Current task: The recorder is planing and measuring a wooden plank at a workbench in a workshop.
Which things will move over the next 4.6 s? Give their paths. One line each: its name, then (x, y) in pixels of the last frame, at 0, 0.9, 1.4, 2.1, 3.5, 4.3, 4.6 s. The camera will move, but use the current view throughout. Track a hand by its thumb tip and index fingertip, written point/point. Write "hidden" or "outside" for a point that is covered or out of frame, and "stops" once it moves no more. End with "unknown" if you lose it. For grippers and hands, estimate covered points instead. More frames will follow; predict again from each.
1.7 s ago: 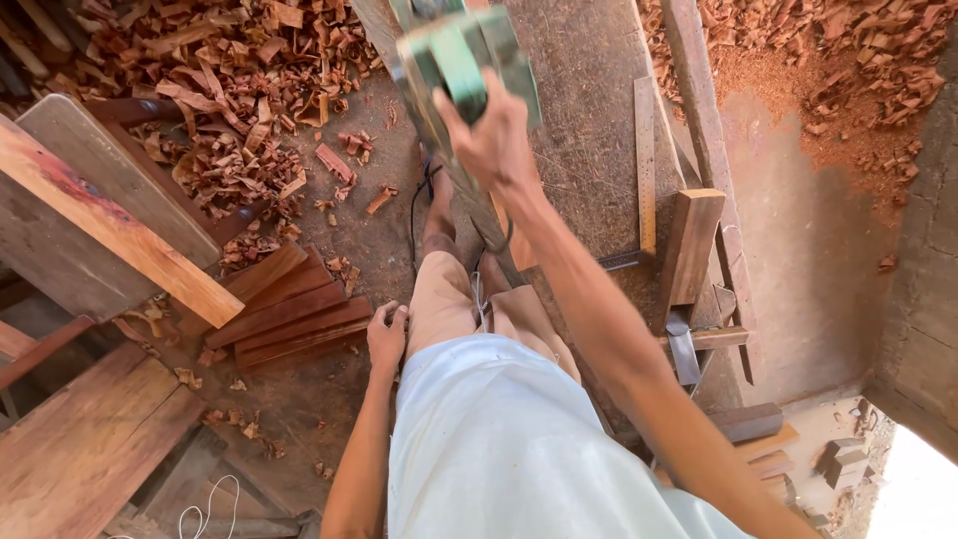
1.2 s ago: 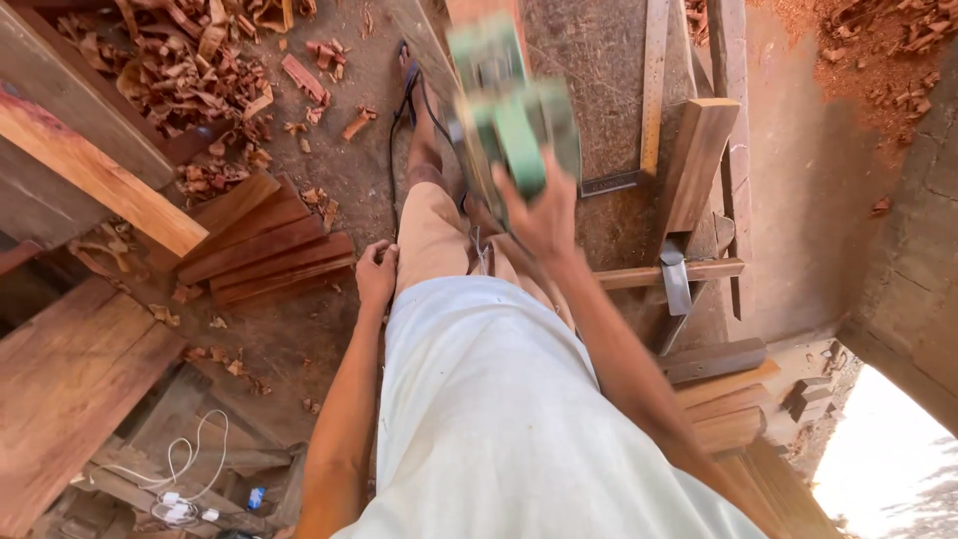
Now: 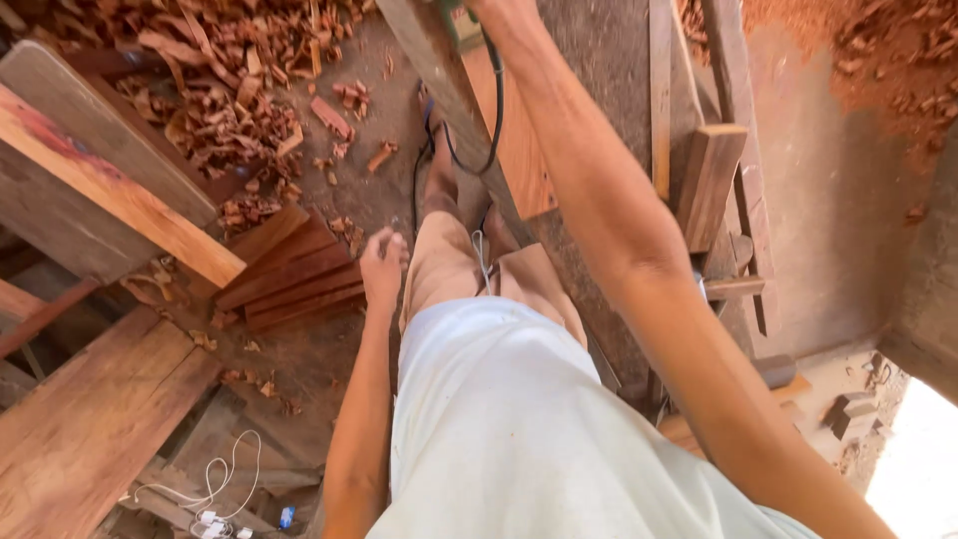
green electric planer: (461, 21) (546, 187) (489, 16) outside hidden (803, 409) (799, 407)
smooth orange-brown wooden plank: (509, 127) (509, 127) (509, 127) (509, 127) (425, 22) outside outside
left hand: (396, 240)/(395, 234) (529, 163)/(512, 126) (380, 65)/(326, 26) (377, 145)/(351, 126) (553, 203)/(480, 134) (651, 259)/(562, 125) (648, 270)/(564, 145)
right hand: (430, 7)/(450, 7) (528, 236)/(545, 236) (473, 71)/(494, 78) outside unknown

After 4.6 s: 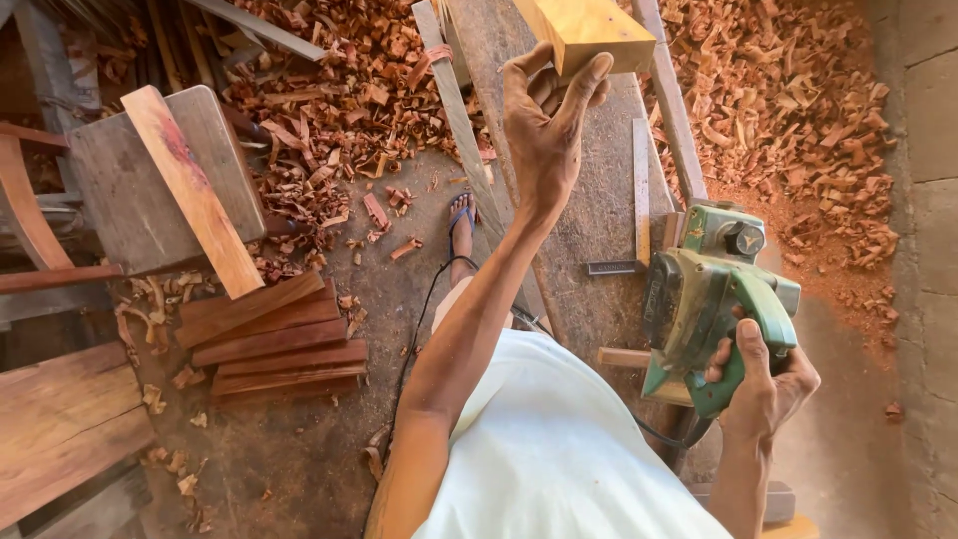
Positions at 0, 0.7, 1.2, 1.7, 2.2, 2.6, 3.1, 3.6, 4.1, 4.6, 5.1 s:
green electric planer: (718, 304) (690, 300) (699, 293) (693, 290) (590, 286) (563, 250) (553, 161) (532, 77) (508, 6) (574, 39) (675, 354)
smooth orange-brown wooden plank: (581, 24) (538, 15) (498, 12) (518, 48) (521, 196) (521, 196) (521, 196) (491, 73) (480, 205) outside (499, 25)
left hand: (593, 75)/(561, 51) (557, 72)/(525, 50) (517, 75)/(486, 56) (549, 128)/(520, 109) (512, 258)/(509, 229) (465, 261)/(459, 254) (488, 261)/(491, 249) (514, 242)/(499, 248) (508, 251)/(491, 252) (491, 219)/(482, 220) (515, 92)/(515, 117)
right hand: (745, 320)/(740, 311) (701, 320)/(695, 310) (699, 316)/(690, 317) (696, 312)/(688, 322) (576, 314)/(586, 313) (550, 279)/(561, 283) (539, 183)/(549, 191) (514, 95)/(527, 106) (483, 12)/(496, 24) (532, 74)/(547, 67) (644, 383)/(665, 379)

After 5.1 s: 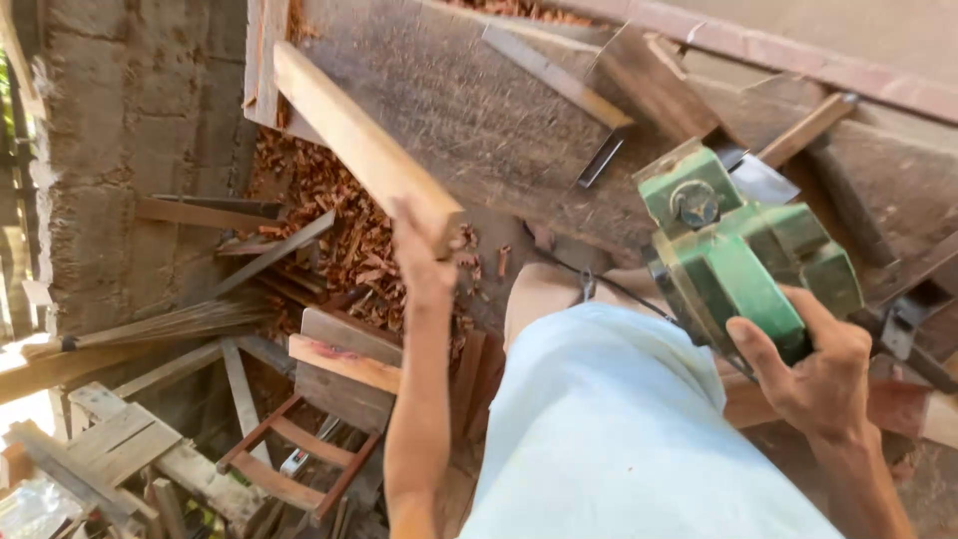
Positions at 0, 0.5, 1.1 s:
green electric planer: (741, 255) (770, 258) (822, 295)
smooth orange-brown wooden plank: (364, 142) (318, 135) (344, 150)
left hand: (395, 199)/(426, 196) (308, 171)/(354, 176) (348, 220)/(362, 195)
right hand: (731, 320)/(758, 287) (759, 315)/(778, 290) (840, 334)/(841, 353)

